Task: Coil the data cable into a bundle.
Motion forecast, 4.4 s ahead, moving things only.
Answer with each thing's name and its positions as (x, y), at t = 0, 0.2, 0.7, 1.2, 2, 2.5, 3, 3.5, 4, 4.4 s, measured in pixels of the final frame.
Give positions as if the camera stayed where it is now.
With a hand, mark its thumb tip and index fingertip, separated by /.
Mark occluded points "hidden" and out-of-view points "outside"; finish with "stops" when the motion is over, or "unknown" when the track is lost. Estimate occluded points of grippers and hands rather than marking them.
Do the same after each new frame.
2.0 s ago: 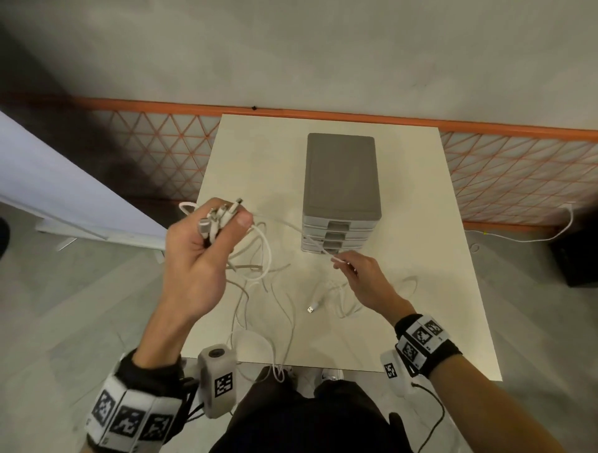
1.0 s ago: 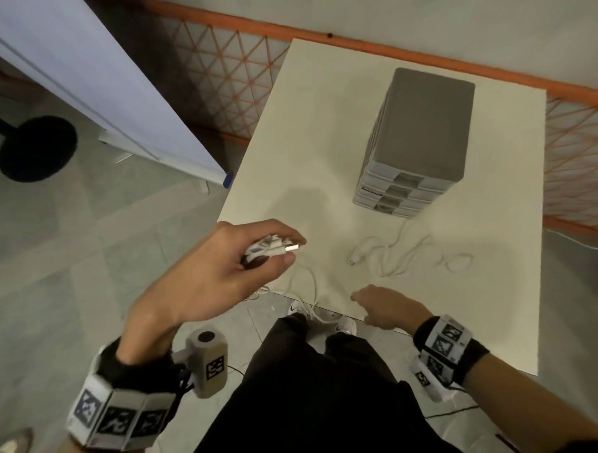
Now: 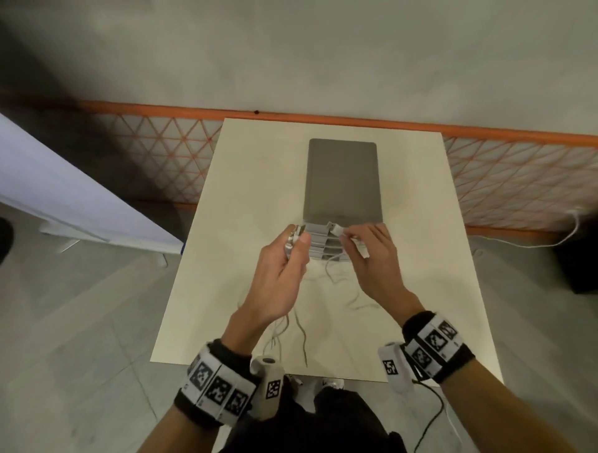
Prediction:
white data cable bundle: (299, 241) (311, 226) (301, 217) (260, 224) (322, 276) (247, 274) (190, 329) (207, 311) (247, 269) (264, 283)
left hand: (307, 232)/(307, 259) (318, 217)/(329, 231) (315, 202)/(314, 227) (266, 193)/(282, 229) (341, 274)/(326, 293) (269, 258)/(249, 288) (212, 323)/(213, 342) (227, 295)/(219, 330) (242, 220)/(251, 258) (246, 202)/(250, 248)
right hand: (346, 237)/(347, 236) (342, 229)/(345, 227) (327, 244)/(327, 241) (318, 279)/(321, 292) (341, 263)/(341, 274) (338, 286)/(335, 287) (297, 347)/(306, 358) (271, 359)/(261, 301) (260, 297)/(261, 319) (285, 295)/(280, 333)

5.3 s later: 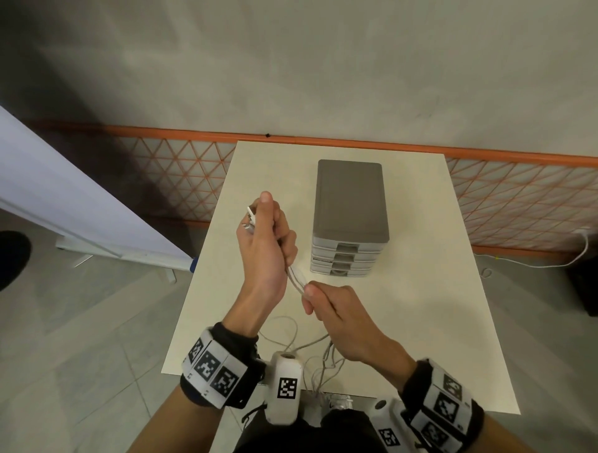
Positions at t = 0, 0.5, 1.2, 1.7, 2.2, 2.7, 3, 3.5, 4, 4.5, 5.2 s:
white data cable bundle: (288, 269) (261, 223) (299, 278) (344, 291) (360, 340) (358, 296) (342, 268) (311, 250) (309, 261) (305, 252) (277, 248)
left hand: (267, 195)/(273, 229) (262, 189)/(272, 221) (328, 252)/(300, 247) (325, 287)/(333, 269) (330, 276)/(347, 252) (355, 272)/(355, 267) (322, 233)/(317, 251) (339, 248)/(321, 265) (310, 227)/(315, 245) (317, 238)/(325, 254) (280, 207)/(282, 228)
right hand: (310, 283)/(309, 313) (305, 302)/(291, 263) (323, 277)/(322, 305) (331, 232)/(316, 278) (333, 270)/(330, 260) (343, 234)/(333, 264) (346, 258)/(333, 282) (317, 281)/(311, 283) (297, 293)/(305, 267) (305, 280)/(305, 295) (305, 306)/(309, 327)

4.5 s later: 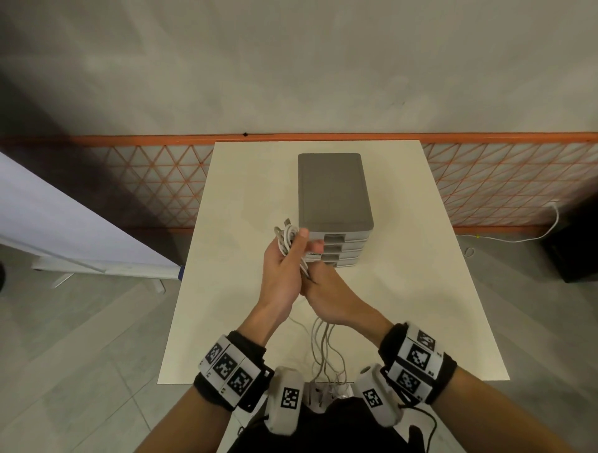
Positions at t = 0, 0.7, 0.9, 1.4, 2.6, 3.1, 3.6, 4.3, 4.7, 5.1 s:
white data cable bundle: (292, 245) (264, 243) (253, 243) (298, 264) (322, 285) (297, 246) (277, 248) (273, 243) (279, 252) (273, 259)
left hand: (302, 229)/(312, 245) (263, 201)/(266, 222) (253, 203)/(254, 225) (323, 280)/(296, 263) (334, 295)/(324, 271) (294, 238)/(286, 252) (279, 231)/(270, 251) (281, 230)/(271, 243) (316, 248)/(293, 257) (280, 235)/(282, 247)
right hand: (294, 273)/(295, 287) (296, 298)/(303, 318) (308, 294)/(313, 316) (328, 275)/(331, 302) (313, 251)/(323, 277) (317, 269)/(318, 291) (323, 257)/(304, 282) (300, 254)/(293, 281) (296, 271)/(286, 272) (282, 286)/(280, 263)

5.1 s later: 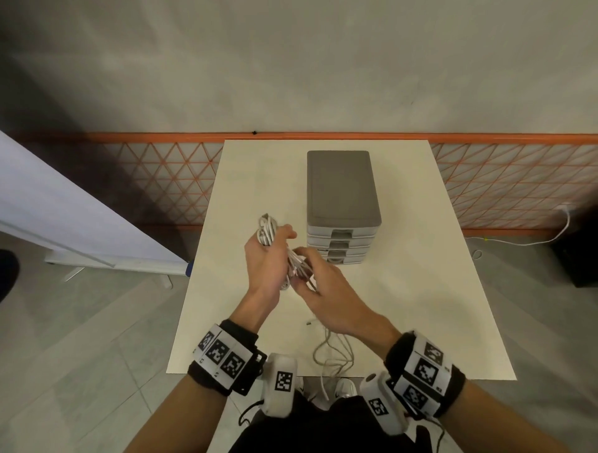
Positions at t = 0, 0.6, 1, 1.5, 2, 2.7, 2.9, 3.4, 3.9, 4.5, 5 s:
white data cable bundle: (283, 250) (269, 243) (252, 233) (240, 232) (316, 264) (328, 276) (329, 263) (321, 284) (309, 260) (296, 244) (291, 244)
left hand: (290, 227)/(291, 239) (284, 220)/(274, 243) (263, 198)/(256, 218) (253, 202)/(239, 221) (341, 305)/(316, 259) (317, 279)/(329, 248) (316, 277)/(320, 263) (330, 282)/(326, 261) (323, 260)/(305, 262) (332, 247)/(301, 249) (309, 234)/(307, 241)
right hand: (291, 277)/(289, 254) (280, 285)/(287, 295) (290, 287)/(290, 305) (309, 290)/(321, 317) (331, 250)/(333, 285) (317, 235)/(331, 279) (310, 241)/(332, 270) (314, 245)/(322, 272) (330, 277)/(323, 272) (302, 275)/(307, 290) (285, 298)/(288, 264)

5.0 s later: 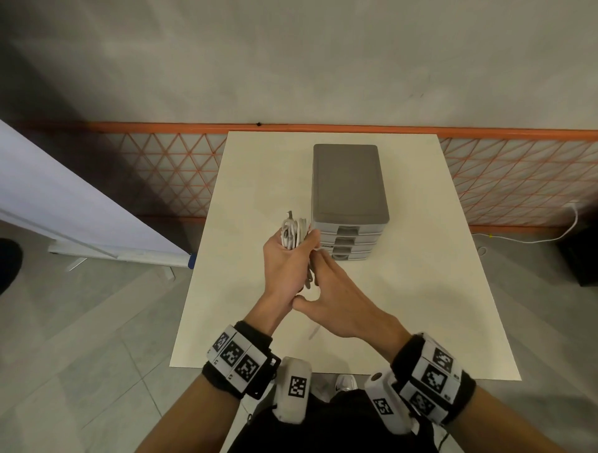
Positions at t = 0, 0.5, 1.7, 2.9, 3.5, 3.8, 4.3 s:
white data cable bundle: (297, 241) (301, 248) (265, 235) (338, 265) (332, 280) (306, 258) (296, 251)
left hand: (317, 231)/(314, 238) (316, 233)/(309, 225) (282, 213)/(272, 218) (322, 283)/(338, 264) (351, 282)/(344, 241) (328, 254)/(316, 246) (310, 237)/(302, 238)
right hand: (291, 297)/(294, 261) (295, 297)/(293, 269) (310, 296)/(318, 315) (309, 252)/(336, 285) (328, 229)/(329, 248) (319, 245)/(319, 236) (328, 230)/(325, 253)

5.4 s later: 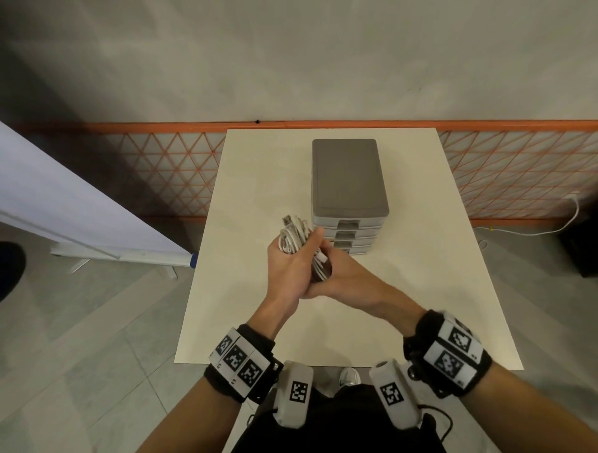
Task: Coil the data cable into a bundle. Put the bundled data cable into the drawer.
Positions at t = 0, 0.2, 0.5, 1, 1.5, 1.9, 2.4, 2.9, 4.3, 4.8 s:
white data cable bundle: (304, 246) (310, 248) (318, 251) (327, 232) (348, 254) (341, 245) (333, 242) (335, 272) (341, 337) (353, 312)
translucent plastic drawer: (348, 251) (348, 251) (348, 251) (348, 251) (348, 251) (348, 251) (348, 251) (348, 251) (342, 280) (346, 277)
left hand: (319, 230)/(318, 240) (326, 225)/(333, 237) (334, 231)/(341, 238) (353, 218)/(343, 218) (363, 222)/(358, 236) (349, 209)/(346, 223) (339, 212)/(347, 216) (329, 228)/(331, 226) (335, 216)/(335, 204) (337, 224)/(337, 209)
right hand: (301, 292)/(295, 248) (306, 299)/(296, 265) (315, 296)/(307, 285) (317, 266)/(316, 260) (336, 280)/(325, 258) (328, 265)/(317, 254) (325, 258)/(313, 247) (339, 280)/(343, 271) (355, 344)/(342, 309) (356, 319)/(355, 299)

